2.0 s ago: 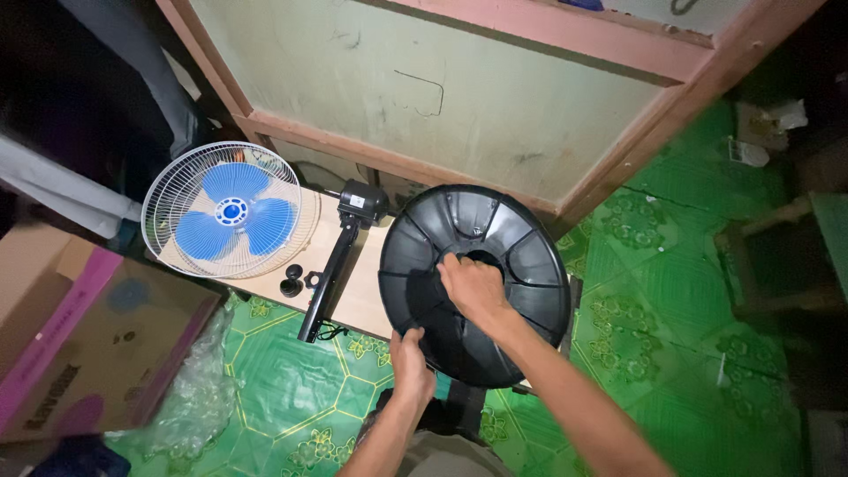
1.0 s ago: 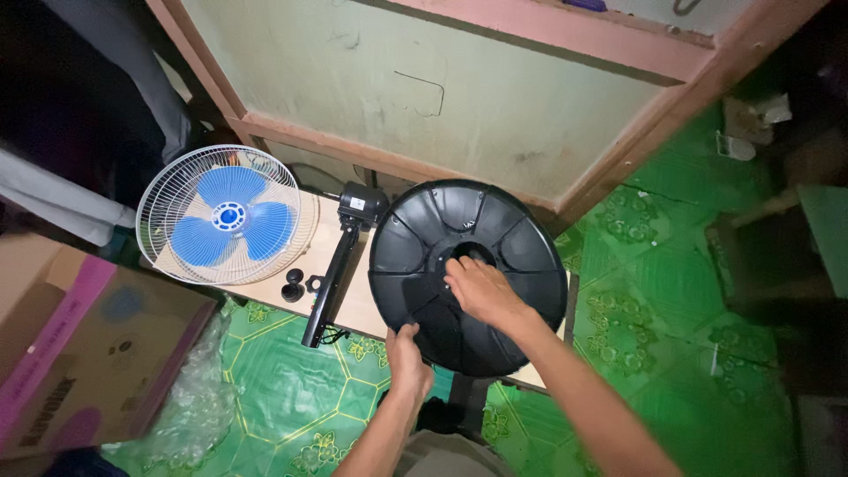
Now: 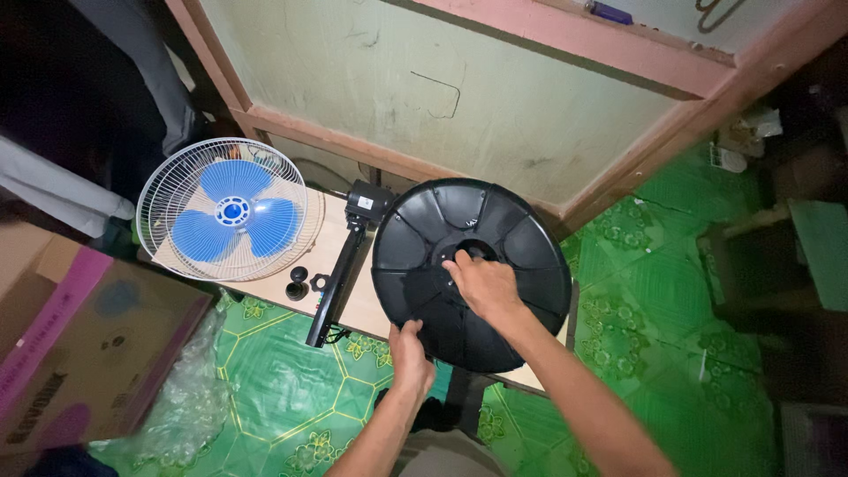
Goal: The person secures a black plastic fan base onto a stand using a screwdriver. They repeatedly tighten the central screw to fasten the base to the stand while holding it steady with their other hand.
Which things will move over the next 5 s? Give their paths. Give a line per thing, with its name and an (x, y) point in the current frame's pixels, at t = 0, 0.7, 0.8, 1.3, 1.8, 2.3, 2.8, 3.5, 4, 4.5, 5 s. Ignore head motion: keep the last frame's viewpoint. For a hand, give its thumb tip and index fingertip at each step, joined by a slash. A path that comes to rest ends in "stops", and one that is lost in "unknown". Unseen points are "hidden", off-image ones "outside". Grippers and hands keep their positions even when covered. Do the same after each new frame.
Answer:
round black plastic fan base: (472, 272) (472, 271) (473, 271) (476, 275) (478, 274) (480, 277) stops
right hand: (445, 266)/(466, 270) (466, 284)/(450, 266) (461, 281)/(452, 262) (455, 268)/(466, 266) (465, 282)/(460, 265) (457, 278)/(464, 265) (465, 289)/(454, 261) (469, 279)/(475, 263) (472, 299)/(463, 267) (475, 292)/(471, 266) (478, 305)/(461, 270)

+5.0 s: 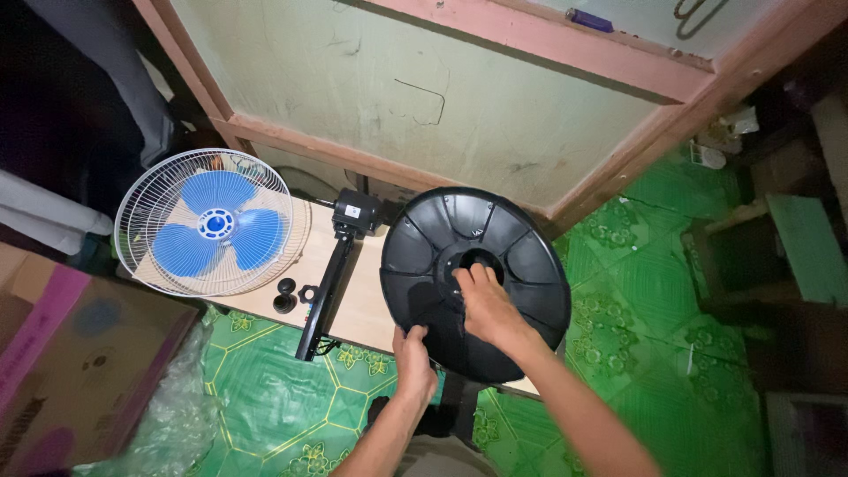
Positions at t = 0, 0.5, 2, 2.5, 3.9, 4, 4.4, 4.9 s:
small red-handled screwdriver: hidden (461, 288) (466, 291) (463, 293) (485, 293) (487, 294) (501, 294) (525, 287)
right hand: (473, 306)/(454, 273) (461, 289)/(463, 279) (472, 294)/(462, 271) (460, 284)/(466, 276) (496, 295)/(479, 286) (495, 294)/(483, 285) (513, 292)/(499, 283) (529, 281)/(526, 277)

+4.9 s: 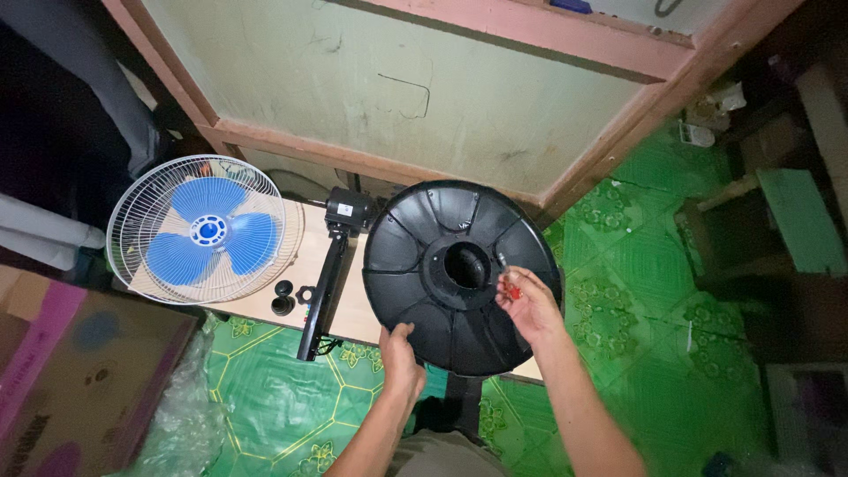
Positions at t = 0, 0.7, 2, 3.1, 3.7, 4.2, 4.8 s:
small red-handled screwdriver: (510, 282) (509, 257) hidden hidden hidden hidden hidden
small silver screw: hidden hidden (475, 226) (470, 228) (439, 267) (447, 277) (453, 288)
left hand: (410, 326)/(402, 304) (411, 336)/(411, 314) (403, 332)/(402, 311) (404, 335)/(402, 314) (410, 332)/(402, 309) (412, 329)/(410, 311) (392, 313)/(394, 299)
right hand: (514, 275)/(511, 271) (510, 243)/(503, 239) (478, 227)/(478, 226) (469, 234)/(469, 226) (439, 271)/(447, 266) (445, 283)/(452, 282) (455, 293)/(459, 292)

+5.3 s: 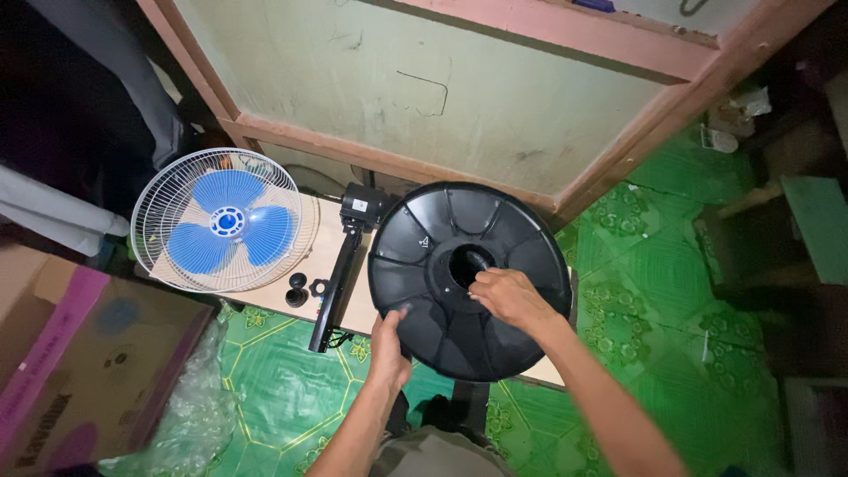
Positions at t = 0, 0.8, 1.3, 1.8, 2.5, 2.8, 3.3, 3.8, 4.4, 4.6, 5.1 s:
left hand: (399, 311)/(403, 298) (413, 328)/(425, 318) (419, 333)/(438, 323) (419, 337)/(438, 327) (423, 337)/(432, 330) (422, 336)/(437, 328) (416, 331)/(433, 319) (424, 337)/(424, 328) (424, 338)/(423, 322) (425, 336)/(432, 325) (426, 337)/(432, 326)
right hand: (476, 301)/(476, 295) (474, 300)/(472, 293) (477, 313)/(480, 308) (475, 316)/(473, 302) (475, 314)/(465, 300) (476, 298)/(462, 286) (469, 301)/(461, 284) (455, 290)/(458, 281) (463, 298)/(453, 279) (456, 293)/(458, 273) (453, 283)/(470, 284)

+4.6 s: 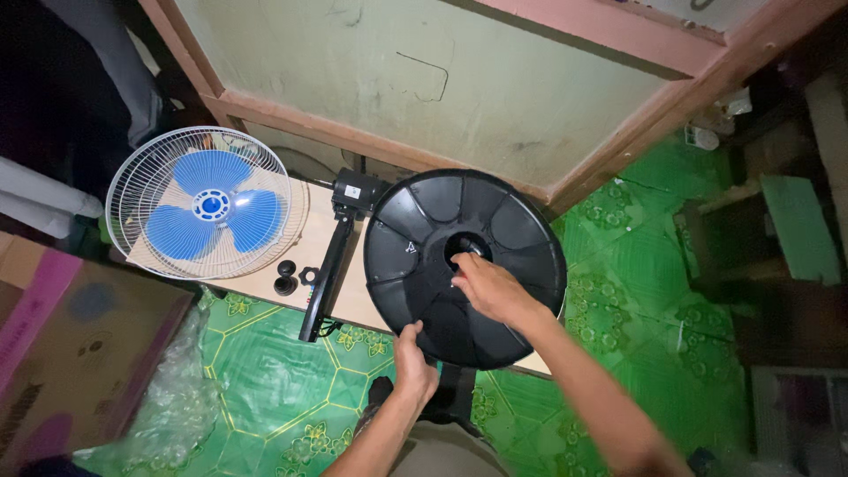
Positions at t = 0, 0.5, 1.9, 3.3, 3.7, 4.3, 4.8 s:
round black plastic fan base: (465, 266) (468, 269) (471, 269) (472, 271) (475, 274) stops
right hand: (453, 280)/(456, 261) (450, 271)/(467, 271) (455, 277)/(468, 271) (467, 289)/(459, 272) (458, 278)/(472, 274) (488, 303)/(459, 274) (470, 296)/(467, 280)

